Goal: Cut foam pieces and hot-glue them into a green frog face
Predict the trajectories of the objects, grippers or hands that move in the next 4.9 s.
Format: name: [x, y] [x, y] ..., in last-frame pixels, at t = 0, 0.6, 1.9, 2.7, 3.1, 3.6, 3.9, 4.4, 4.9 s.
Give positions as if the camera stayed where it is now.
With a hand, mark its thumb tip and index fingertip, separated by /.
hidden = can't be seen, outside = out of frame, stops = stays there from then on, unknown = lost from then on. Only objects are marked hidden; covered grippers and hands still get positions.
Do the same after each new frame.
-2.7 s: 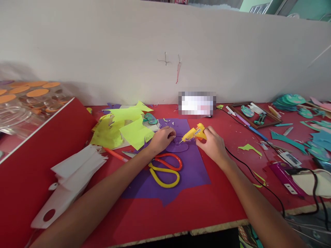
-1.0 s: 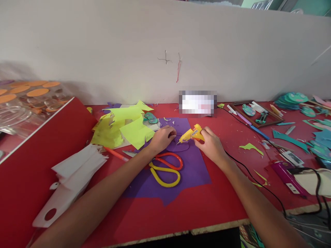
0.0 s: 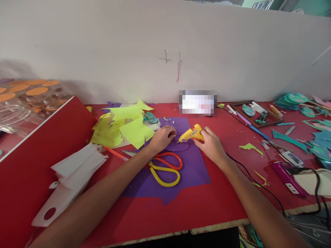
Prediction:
yellow hot glue gun: [192, 134] [195, 133] [196, 131] [199, 130] [207, 131] [216, 130] [219, 131] stops
purple foam oval with strap: [179, 146] [180, 146] [179, 143] [179, 145] [179, 145] [179, 145] [179, 145] [179, 145] [185, 136]
left hand: [174, 135]/[175, 136] [174, 135]/[175, 136] [174, 135]/[175, 136] [172, 127]/[175, 130] [172, 127]/[175, 130] [172, 128]/[175, 131] [172, 128]/[175, 131] [171, 127]/[174, 129] [173, 126]/[176, 128]
right hand: [194, 137]/[198, 138] [197, 137]/[201, 138] [196, 136]/[201, 136] [198, 133]/[207, 138] [210, 127]/[214, 137] [221, 125]/[223, 130] [194, 136]/[195, 137] [183, 146]/[183, 143] [193, 136]/[194, 133]

